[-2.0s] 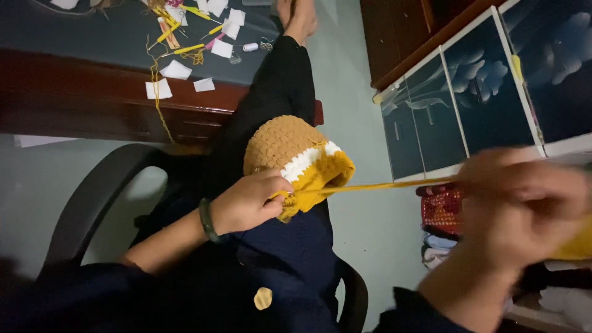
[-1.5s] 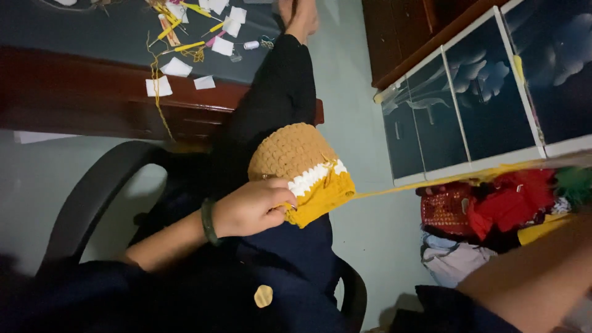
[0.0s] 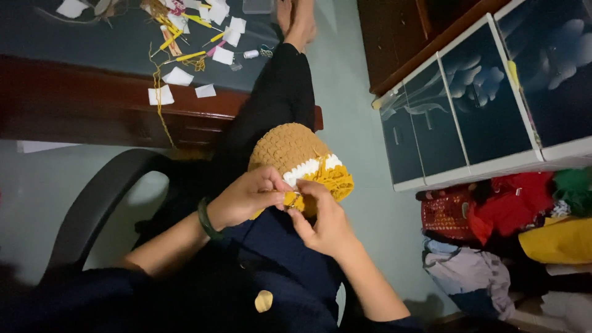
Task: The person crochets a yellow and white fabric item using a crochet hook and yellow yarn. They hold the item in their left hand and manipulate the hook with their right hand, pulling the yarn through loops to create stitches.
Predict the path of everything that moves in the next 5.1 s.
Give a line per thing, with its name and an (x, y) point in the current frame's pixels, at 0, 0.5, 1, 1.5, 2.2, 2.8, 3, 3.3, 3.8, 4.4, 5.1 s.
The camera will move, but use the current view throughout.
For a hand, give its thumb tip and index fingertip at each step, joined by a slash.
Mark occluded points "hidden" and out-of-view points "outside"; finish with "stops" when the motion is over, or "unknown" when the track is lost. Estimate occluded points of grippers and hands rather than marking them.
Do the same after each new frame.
tan, white and yellow crocheted bag: (300, 168) (297, 165) (298, 163) (288, 146) (287, 143) (292, 153) (288, 150) stops
yellow yarn strand with needle: (294, 199) (330, 206) (431, 261) (313, 211) (301, 188) (305, 193) (333, 177) (390, 142) (441, 179) hidden hidden
left hand: (286, 195)/(287, 190) (284, 192)/(279, 179) (284, 188)/(285, 168) (273, 157)/(279, 143) (282, 175)/(273, 153) (279, 168)/(303, 142) (301, 164)/(301, 151) (302, 132)/(294, 133) (312, 151)/(316, 150) (305, 163)/(320, 165) (308, 193)/(317, 175)
right hand: (296, 208)/(302, 190) (436, 245)/(391, 236) (448, 301)/(438, 280) (297, 151)/(302, 155) (303, 163)/(298, 163) (305, 171)/(299, 165) (312, 155)/(307, 145) (437, 111)/(456, 85) (589, 178)/(561, 173) (310, 186)/(309, 188) (318, 194)/(312, 202)

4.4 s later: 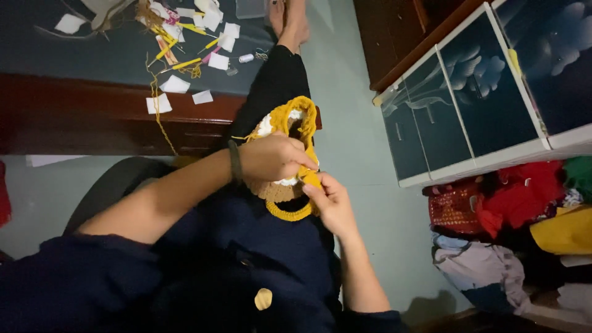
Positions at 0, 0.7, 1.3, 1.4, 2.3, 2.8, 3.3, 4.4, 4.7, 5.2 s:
yellow yarn strand with needle: hidden hidden hidden hidden hidden hidden hidden hidden (313, 223) (305, 200)
left hand: (300, 163)/(316, 165) (305, 193)/(313, 174) (308, 183)/(318, 176) (309, 179)/(321, 175) (308, 178)/(328, 169) (308, 182)/(327, 171) (311, 182)/(329, 171) (312, 187)/(322, 178) (297, 191)/(315, 175) (288, 190)/(293, 184)
right hand: (307, 186)/(306, 188) (315, 194)/(310, 202) (299, 195)/(297, 201) (298, 197)/(290, 205) (295, 201)/(287, 213) (294, 200)/(285, 213) (300, 200)/(291, 214) (300, 200)/(296, 218) (321, 194)/(316, 187) (306, 201)/(303, 201)

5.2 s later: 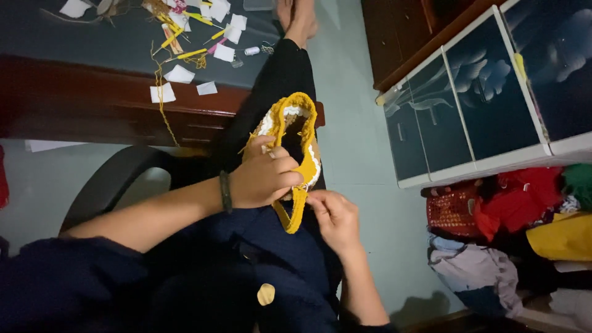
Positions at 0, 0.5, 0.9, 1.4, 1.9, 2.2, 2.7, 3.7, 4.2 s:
yellow yarn strand with needle: (308, 196) (308, 205) (308, 205) (308, 197) (306, 199) (305, 200) (305, 201) (315, 219) (314, 220)
left hand: (292, 185)/(297, 180) (295, 192)/(295, 193) (300, 194)/(298, 199) (310, 190)/(319, 171) (311, 187)/(325, 177) (309, 190)/(311, 189) (315, 185)/(311, 188) (294, 212)/(303, 209) (293, 197)/(307, 197)
right hand: (309, 198)/(307, 197) (315, 206)/(310, 210) (309, 211)/(306, 215) (309, 200)/(306, 208) (309, 197)/(304, 211) (306, 203)/(302, 210) (308, 201)/(302, 221) (298, 231)/(309, 248) (296, 231)/(306, 250)

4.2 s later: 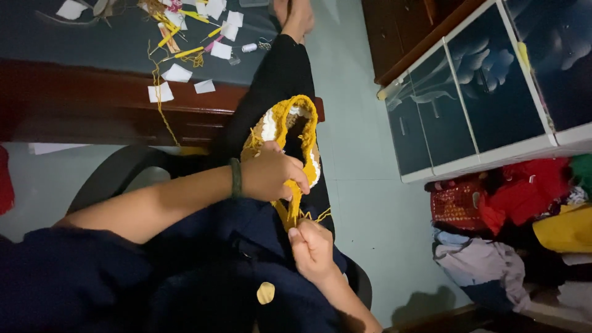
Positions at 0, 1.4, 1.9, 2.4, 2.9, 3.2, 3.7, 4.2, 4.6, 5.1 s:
yellow yarn strand with needle: (313, 216) (298, 200) (301, 202) (301, 205) (299, 202) (299, 201) (304, 199) (308, 200) stops
left hand: (292, 194)/(305, 193) (295, 168)/(321, 165) (300, 173)/(324, 159) (307, 181)/(316, 149) (299, 172)/(313, 151) (298, 171)/(316, 147) (299, 170)/(314, 146) (302, 172)/(324, 146) (305, 176)/(321, 155) (307, 167)/(322, 135)
right hand: (294, 227)/(305, 246) (329, 180)/(310, 176) (316, 181)/(313, 181) (301, 162)/(310, 171) (299, 166)/(305, 172) (299, 165)/(305, 168) (314, 148)/(306, 162) (322, 158)/(317, 162) (322, 163)/(320, 166) (321, 160)/(318, 159)

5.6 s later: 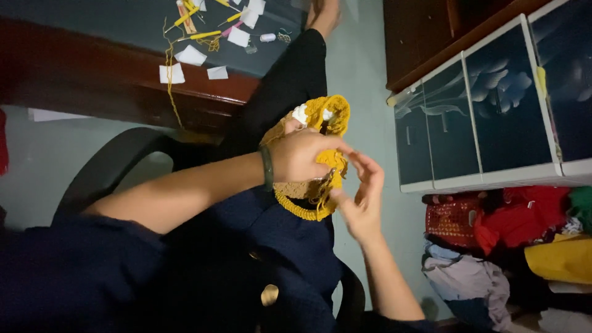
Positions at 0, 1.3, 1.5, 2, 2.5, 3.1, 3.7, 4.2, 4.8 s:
tan, white and yellow crocheted bag: (307, 152) (307, 148) (307, 148) (292, 147) (286, 132) (288, 144) (290, 146) (293, 149) (295, 153)
yellow yarn strand with needle: (325, 194) (339, 173) (355, 180) (416, 209) (370, 192) (316, 182) (322, 188) (324, 195) (329, 198)
left hand: (327, 165)/(347, 148) (319, 151)/(328, 116) (326, 146)/(329, 106) (307, 108)/(303, 73) (289, 132)/(304, 110) (296, 165)/(317, 149) (302, 173)/(329, 156) (307, 178)/(332, 169) (327, 176)/(332, 183)
right hand: (330, 188)/(359, 160) (350, 204)/(342, 213) (412, 206)/(408, 214) (519, 277)/(514, 286) (440, 237)/(444, 238) (321, 185)/(320, 179) (327, 189)/(322, 187) (330, 194)/(327, 195) (340, 195)/(344, 191)

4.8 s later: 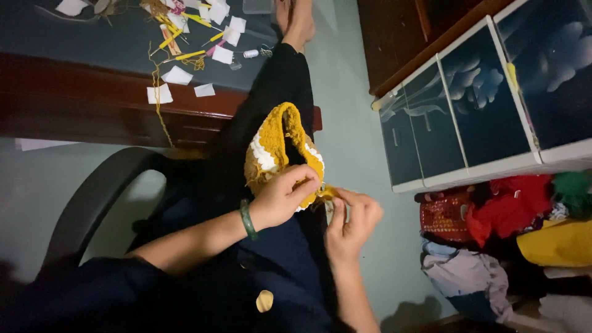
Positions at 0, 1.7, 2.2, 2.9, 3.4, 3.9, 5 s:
tan, white and yellow crocheted bag: (285, 158) (286, 157) (286, 156) (288, 158) (286, 155) (293, 177) (293, 170)
yellow yarn strand with needle: (321, 199) hidden (324, 218) (323, 219) (319, 223) hidden (328, 145)
left hand: (317, 177)/(323, 184) (322, 195)/(335, 178) (312, 194)/(332, 170) (311, 197)/(335, 174) (303, 194)/(337, 163) (305, 155)/(350, 133) (303, 148)/(308, 146)

